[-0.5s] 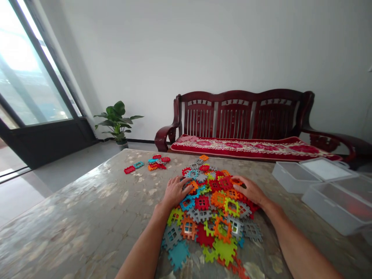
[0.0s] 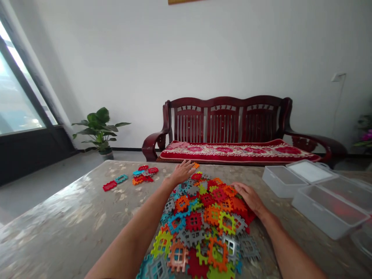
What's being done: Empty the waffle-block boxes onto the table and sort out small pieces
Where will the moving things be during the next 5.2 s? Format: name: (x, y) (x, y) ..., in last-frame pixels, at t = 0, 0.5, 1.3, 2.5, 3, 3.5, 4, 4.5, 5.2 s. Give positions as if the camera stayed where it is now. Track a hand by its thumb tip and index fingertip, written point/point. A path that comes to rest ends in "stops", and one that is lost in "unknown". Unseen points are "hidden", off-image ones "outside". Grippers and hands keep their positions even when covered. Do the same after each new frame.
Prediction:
pile of colorful waffle blocks: (203, 223) (202, 221) (201, 228) (206, 215) (209, 214) (209, 214) (209, 214) (206, 214) (203, 214)
small bunch of red, blue and orange waffle blocks: (144, 174) (144, 174) (144, 174) (144, 174) (148, 177) (157, 187) (152, 190) (155, 190) hidden
red and blue waffle block pair: (116, 182) (116, 182) (116, 182) (116, 182) (116, 182) (116, 182) (116, 186) (145, 189) hidden
left hand: (194, 171)/(196, 167) (189, 173)/(191, 171) outside/(180, 237) (180, 179)/(182, 175) (160, 168)/(160, 163) (160, 177)/(159, 176) (131, 177)/(131, 174) (155, 179)/(160, 179) (176, 174)/(177, 173)
right hand: (235, 185)/(230, 186) (231, 189)/(228, 188) (229, 189)/(227, 184) (234, 182)/(233, 178) (234, 181)/(233, 177) (233, 181)/(232, 178) (231, 181)/(229, 177) (227, 184)/(224, 179) (227, 183)/(224, 180)

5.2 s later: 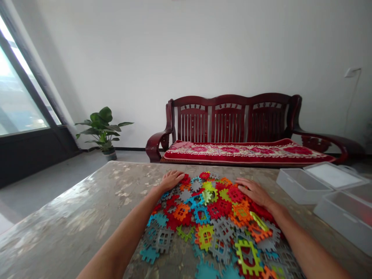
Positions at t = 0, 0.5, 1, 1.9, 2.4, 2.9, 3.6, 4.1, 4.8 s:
pile of colorful waffle blocks: (212, 219) (208, 221) (215, 221) (216, 222) (216, 226) (206, 226) (200, 226) (200, 221) (208, 231)
left hand: (183, 175)/(184, 175) (186, 171)/(184, 179) (219, 183)/(213, 171) (213, 183)/(217, 179) (214, 204)/(221, 180) (168, 193)/(160, 183) (164, 180)/(168, 175) (169, 192)/(174, 186) (174, 188)/(179, 187)
right hand: (239, 186)/(234, 183) (238, 187)/(234, 183) (237, 187)/(234, 181) (244, 184)/(237, 179) (232, 182)/(225, 178) unknown

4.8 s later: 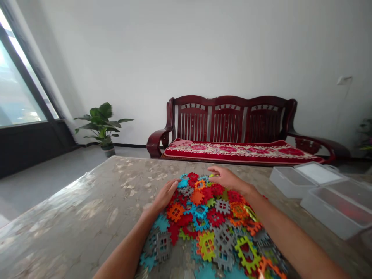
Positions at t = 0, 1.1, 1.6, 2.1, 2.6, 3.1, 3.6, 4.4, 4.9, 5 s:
pile of colorful waffle blocks: (206, 221) (221, 229) (219, 233) (214, 227) (217, 226) (216, 227) (214, 227) (214, 228) (217, 225) (217, 225)
left hand: (177, 182)/(181, 181) (202, 201)/(201, 187) (200, 197)/(202, 183) (187, 235)/(185, 198) (189, 224)/(193, 211) (188, 207)/(191, 206) (205, 207)/(203, 183) (204, 196)/(207, 187) (210, 277)/(214, 220) outside/(216, 230)
right hand: (209, 180)/(206, 170) (247, 201)/(243, 186) (231, 184)/(227, 175) (260, 245)/(244, 201) (254, 221)/(246, 207) (243, 201)/(236, 188) (229, 198)/(227, 177) (217, 192)/(211, 179) (243, 208)/(238, 186) (245, 217)/(234, 191)

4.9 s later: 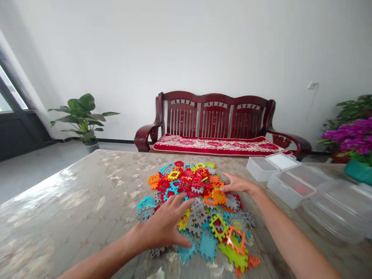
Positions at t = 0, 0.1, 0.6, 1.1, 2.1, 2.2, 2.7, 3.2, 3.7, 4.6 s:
pile of colorful waffle blocks: (196, 203) (196, 203) (197, 203) (194, 198) (193, 202) (191, 200) (188, 197) (187, 193) stops
left hand: (188, 242)/(194, 200) (186, 262)/(196, 208) (189, 225)/(199, 200) (197, 208)/(200, 196) (186, 199)/(192, 185) (201, 233)/(206, 203) (222, 230)/(220, 206) (226, 225)/(225, 186) (228, 213)/(231, 189) (228, 205)/(225, 191)
right hand: (220, 190)/(219, 173) (221, 197)/(214, 178) (213, 193)/(208, 177) (210, 186)/(210, 177) (211, 196)/(206, 172) (223, 218)/(213, 183) (225, 219)/(218, 198) (247, 220)/(238, 185) (244, 214)/(237, 184) (236, 205)/(232, 187)

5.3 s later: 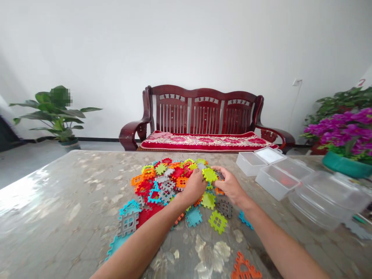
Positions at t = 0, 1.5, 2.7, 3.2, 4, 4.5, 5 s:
blue waffle block: hidden hidden (209, 201) (209, 201) (224, 191) (227, 189) (214, 189)
left hand: (203, 180)/(207, 179) (210, 189)/(205, 180) (192, 177)/(190, 166) (158, 172)/(167, 160) (211, 204)/(212, 183) (212, 201)/(214, 187) (204, 190)/(211, 180)
right hand: (213, 183)/(210, 169) (212, 176)/(212, 171) (195, 171)/(199, 154) (200, 176)/(197, 164) (228, 193)/(224, 188) (226, 188)/(220, 183) (218, 186)/(213, 180)

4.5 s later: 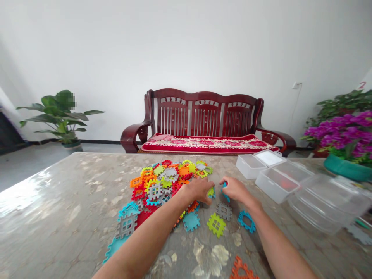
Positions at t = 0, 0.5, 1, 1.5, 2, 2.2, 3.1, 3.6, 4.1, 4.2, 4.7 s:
blue waffle block: (226, 191) (213, 191) (212, 192) (213, 192) (214, 193) (213, 188) (170, 173) hidden hidden hidden hidden
lime green window waffle block: (216, 225) (216, 225) (216, 225) (216, 225) (216, 225) (216, 225) (216, 225) (216, 225) (216, 225) (216, 225) (217, 208)
left hand: (210, 203)/(213, 189) (203, 193)/(210, 182) (205, 197)/(210, 179) (206, 194)/(213, 183) (206, 187)/(213, 181) (190, 182)/(198, 175) (163, 181)/(166, 172) (147, 247)/(160, 209) (172, 218)/(181, 201) (176, 225)/(185, 205) (188, 224)/(193, 203)
right hand: (225, 191)/(219, 186) (217, 189)/(212, 183) (215, 193)/(216, 192) (217, 195)/(215, 192) (220, 195)/(216, 190) (213, 190)/(211, 186) (179, 171)/(174, 167) (169, 236)/(167, 202) (197, 218)/(193, 196) (207, 239)/(201, 205) (215, 209)/(212, 193)

